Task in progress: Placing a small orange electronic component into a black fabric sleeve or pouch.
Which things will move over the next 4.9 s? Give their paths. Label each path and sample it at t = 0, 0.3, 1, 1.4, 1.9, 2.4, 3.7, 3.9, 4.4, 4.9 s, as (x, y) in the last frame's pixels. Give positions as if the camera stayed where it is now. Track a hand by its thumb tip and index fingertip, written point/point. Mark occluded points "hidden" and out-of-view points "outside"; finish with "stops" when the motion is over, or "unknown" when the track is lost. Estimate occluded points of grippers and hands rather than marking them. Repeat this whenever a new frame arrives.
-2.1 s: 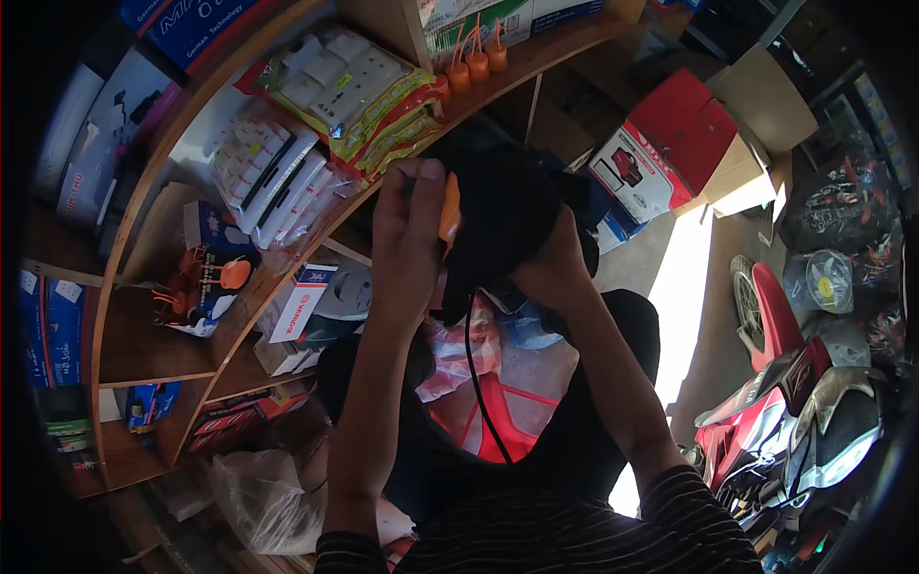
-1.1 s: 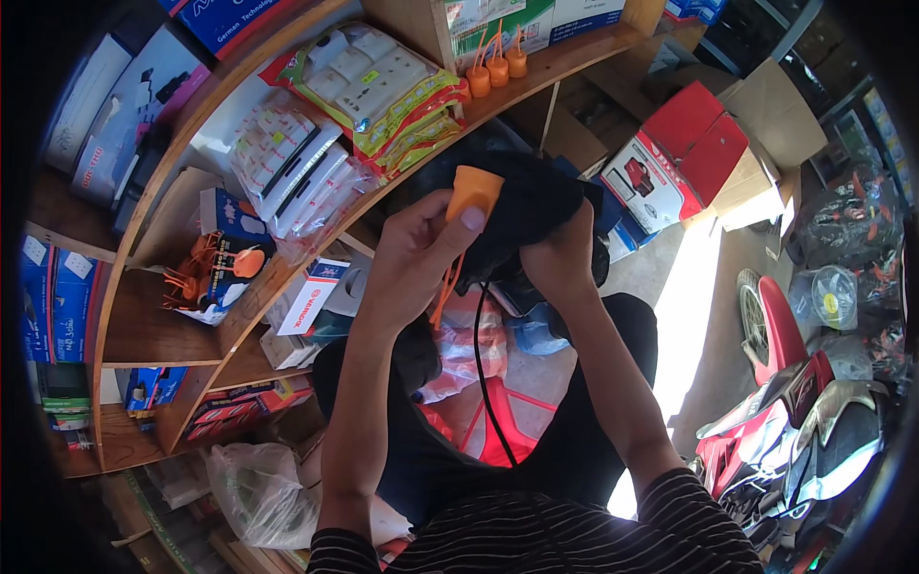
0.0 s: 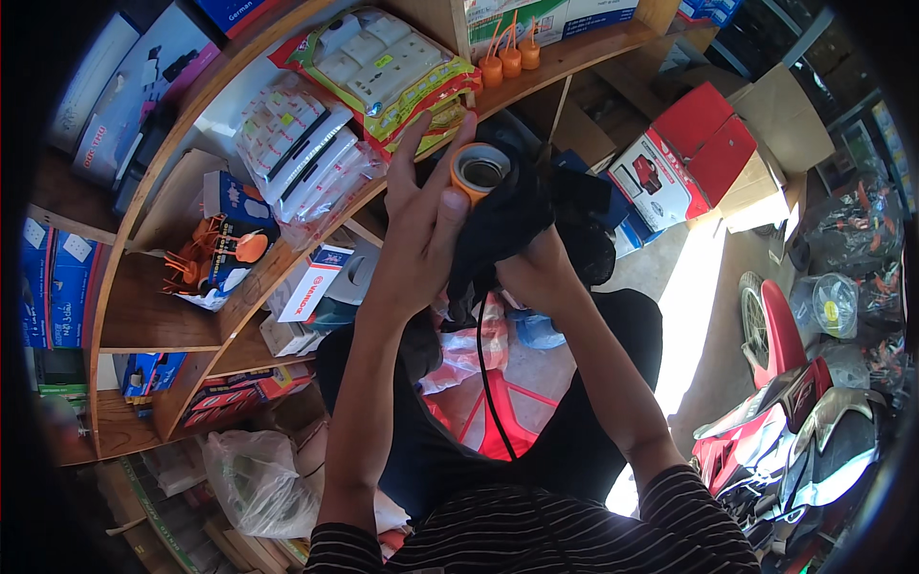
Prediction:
orange lamp socket with wires: (475, 174) (476, 172) (472, 168) (475, 176) (450, 178) (453, 175) (313, 180) (360, 179) (448, 172) (420, 183)
black cloth: (503, 222) (503, 224) (524, 196) (515, 215) (491, 218) (501, 231) (526, 219) (525, 207) (504, 222) (530, 196)
left hand: (474, 192)/(461, 127) (483, 196)/(468, 124) (475, 197)/(461, 162) (486, 209)/(461, 143) (461, 193)/(449, 164) (462, 183)/(447, 153) (309, 153)/(338, 152) (380, 143)/(369, 159) (468, 168)/(472, 147) (354, 157)/(426, 166)
right hand: (479, 221)/(473, 181) (488, 225)/(483, 184) (503, 198)/(507, 171) (493, 206)/(491, 182) (475, 215)/(465, 189) (503, 214)/(484, 199) (528, 206)/(514, 196) (517, 213)/(507, 187) (499, 226)/(485, 204) (505, 227)/(508, 181)

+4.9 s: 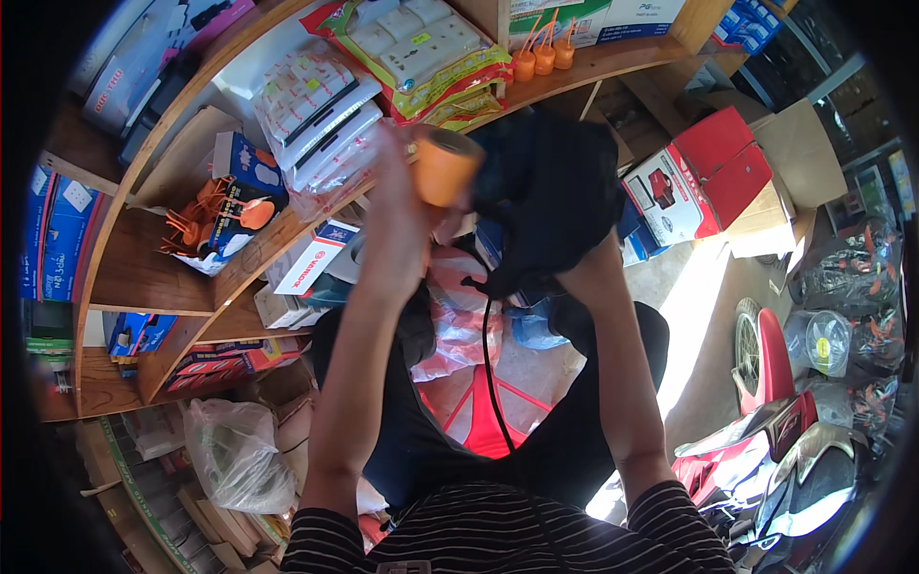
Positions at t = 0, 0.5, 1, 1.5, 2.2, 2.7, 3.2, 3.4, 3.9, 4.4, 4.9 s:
orange lamp socket with wires: (444, 166) (520, 161) (522, 171) (514, 194) (495, 153) (505, 190) (482, 179) (496, 180) (485, 170) (472, 167) (489, 165)
black cloth: (553, 194) (540, 202) (547, 213) (554, 218) (536, 192) (544, 194) (534, 198) (536, 198) (536, 204) (510, 201) (531, 208)
left hand: (378, 131)/(450, 149) (490, 162)/(479, 167) (517, 194)/(509, 180) (524, 201)/(508, 189) (480, 148)/(491, 173) (498, 158)/(506, 198) (497, 159)/(499, 192) (494, 149)/(492, 168) (471, 150)/(487, 161) (467, 153)/(496, 192) (497, 159)/(492, 178)
right hand: (524, 222)/(533, 176) (505, 221)/(513, 177) (522, 199)/(529, 172) (525, 201)/(527, 184) (509, 211)/(520, 172) (519, 202)/(522, 178) (509, 203)/(512, 170) (514, 197)/(519, 168) (505, 216)/(506, 180) (491, 216)/(499, 176) (512, 204)/(513, 178)

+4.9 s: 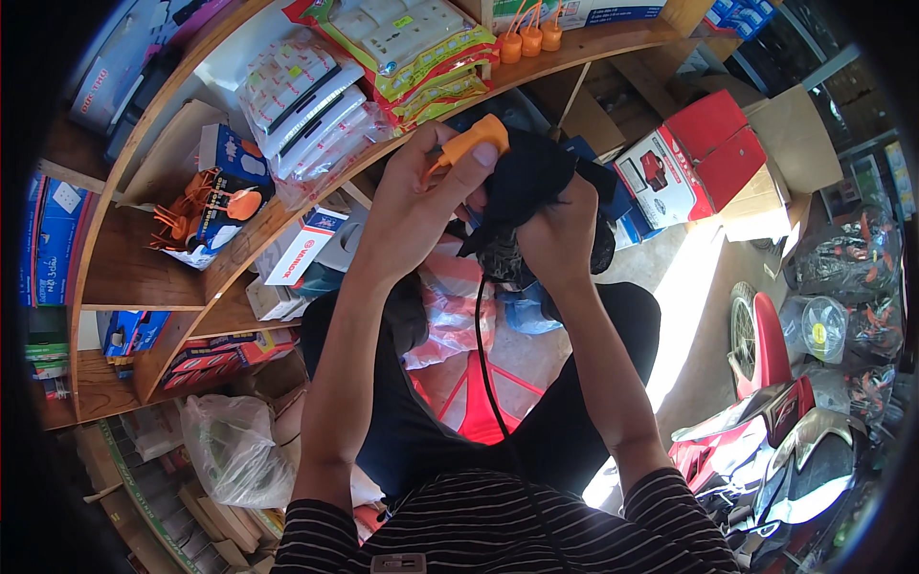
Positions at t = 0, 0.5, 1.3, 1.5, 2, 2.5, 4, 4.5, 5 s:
orange lamp socket with wires: (475, 143) (476, 145) (470, 148) (468, 143) (469, 147) (461, 152) (396, 128) (425, 138) (446, 181)
black cloth: (520, 187) (519, 185) (505, 192) (496, 188) (516, 189) (523, 199) (476, 216) (513, 189) (504, 223)
left hand: (483, 136)/(479, 157) (477, 133)/(490, 174) (456, 127)/(481, 174) (454, 133)/(482, 165) (438, 120)/(472, 177) (425, 122)/(486, 154) (344, 107)/(403, 121) (418, 141)/(427, 137) (489, 201)/(460, 173)
right hand: (500, 183)/(501, 157) (498, 191)/(495, 172) (503, 179)/(502, 160) (483, 193)/(489, 163) (509, 178)/(501, 175) (502, 193)/(479, 170) (471, 202)/(470, 187) (519, 152)/(529, 137) (481, 209)/(491, 184)

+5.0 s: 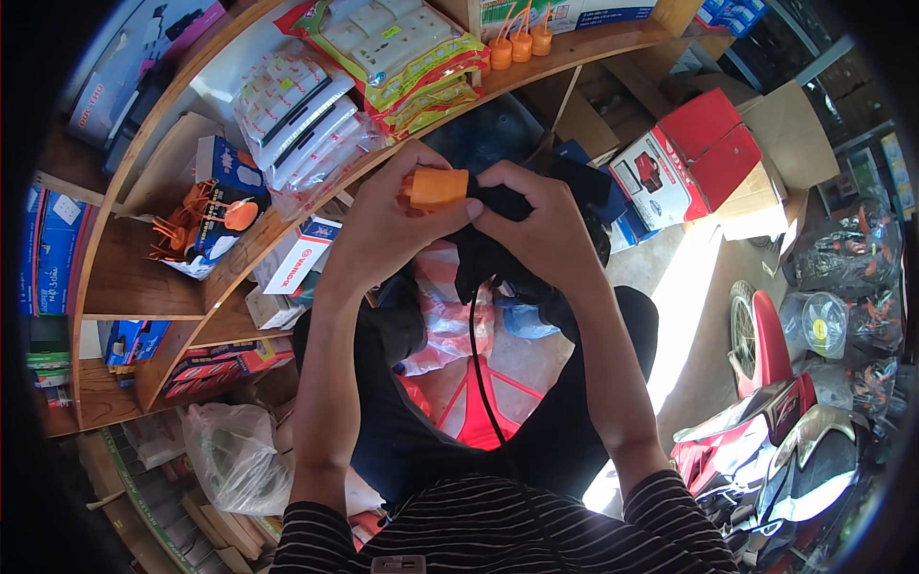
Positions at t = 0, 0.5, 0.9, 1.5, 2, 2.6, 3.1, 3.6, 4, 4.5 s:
orange lamp socket with wires: (437, 189) (401, 175) (373, 163) (408, 188) (387, 171) (420, 177) (401, 172) (419, 209) (410, 200) (407, 204)
black cloth: (495, 230) (444, 200) (450, 224) (480, 226) (461, 197) (488, 186) (481, 175) (469, 190) (465, 206) (474, 219)
left hand: (479, 208)/(450, 181) (415, 167)/(424, 150) (406, 151)/(404, 145) (448, 178)/(436, 182) (415, 161)/(418, 143) (461, 178)/(455, 163) (438, 164)/(441, 156) (424, 182)/(446, 137) (430, 178)/(448, 160) (440, 171)/(431, 124)
right hand: (472, 216)/(482, 191) (473, 200)/(464, 145) (451, 196)/(458, 166) (481, 233)/(464, 201) (442, 208)/(458, 164) (463, 207)/(486, 180) (460, 196)/(493, 131) (480, 219)/(468, 149) (472, 226)/(454, 157) (459, 224)/(464, 198)

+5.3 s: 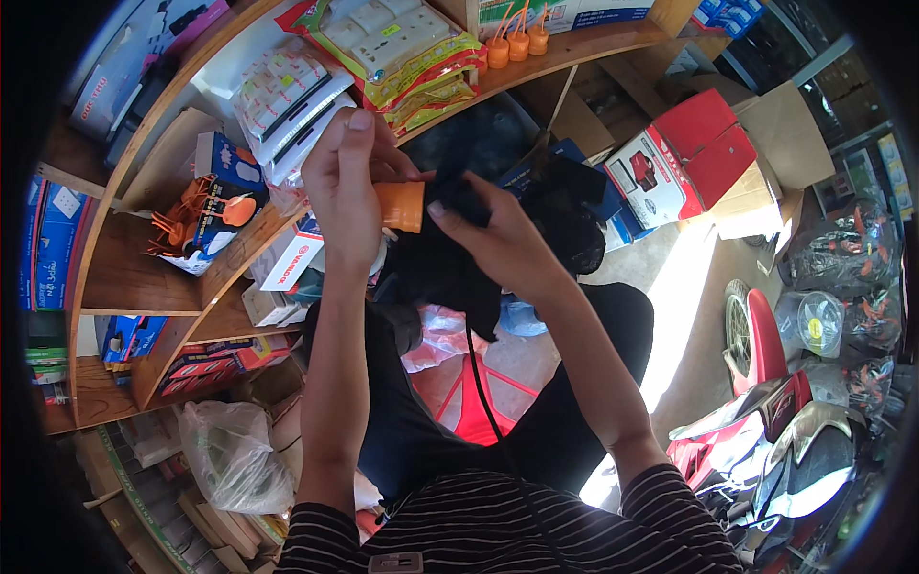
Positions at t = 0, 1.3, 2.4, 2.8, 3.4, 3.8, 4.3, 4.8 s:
orange lamp socket with wires: (399, 205) (461, 161) (422, 153) (410, 149) (399, 152) (411, 145) (380, 147) (412, 140)
black cloth: (448, 251) (502, 217) (476, 212) (470, 244) (454, 189) (476, 236) (429, 182) (448, 252)
left hand: (357, 114)/(390, 143) (493, 190)/(466, 139) (456, 136)/(446, 127) (443, 140)/(456, 137) (407, 125)/(426, 121) (445, 131)/(432, 125) (375, 121)/(419, 117) (404, 126)/(429, 141)
right hand: (427, 211)/(435, 185) (520, 154)/(520, 126) (479, 205)/(491, 168) (463, 182)/(446, 180) (446, 209)/(462, 151) (460, 173)/(443, 197) (430, 225)/(447, 162) (445, 206)/(429, 192)

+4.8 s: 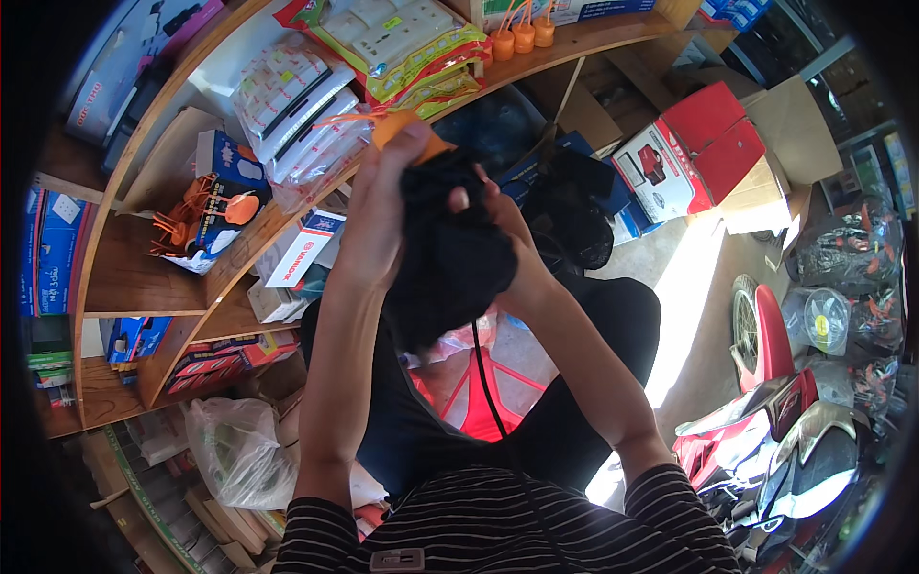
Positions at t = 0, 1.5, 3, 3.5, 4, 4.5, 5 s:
orange lamp socket with wires: (408, 136) (408, 145) (413, 144) (440, 152) (347, 137) (463, 149) (453, 150)
black cloth: (448, 251) (454, 205) (470, 184) (520, 220) (569, 177) (496, 252) (507, 253)
left hand: (398, 122)/(425, 137) (424, 132)/(437, 144) (418, 121)/(424, 122) (458, 141)/(462, 122) (336, 161)/(369, 95) (491, 182)/(467, 119) (486, 171)/(469, 125)
right hand: (443, 204)/(427, 189) (468, 212)/(467, 176) (481, 181)/(482, 156) (488, 204)/(476, 179) (571, 157)/(554, 133) (501, 176)/(464, 165) (497, 175)/(462, 170)

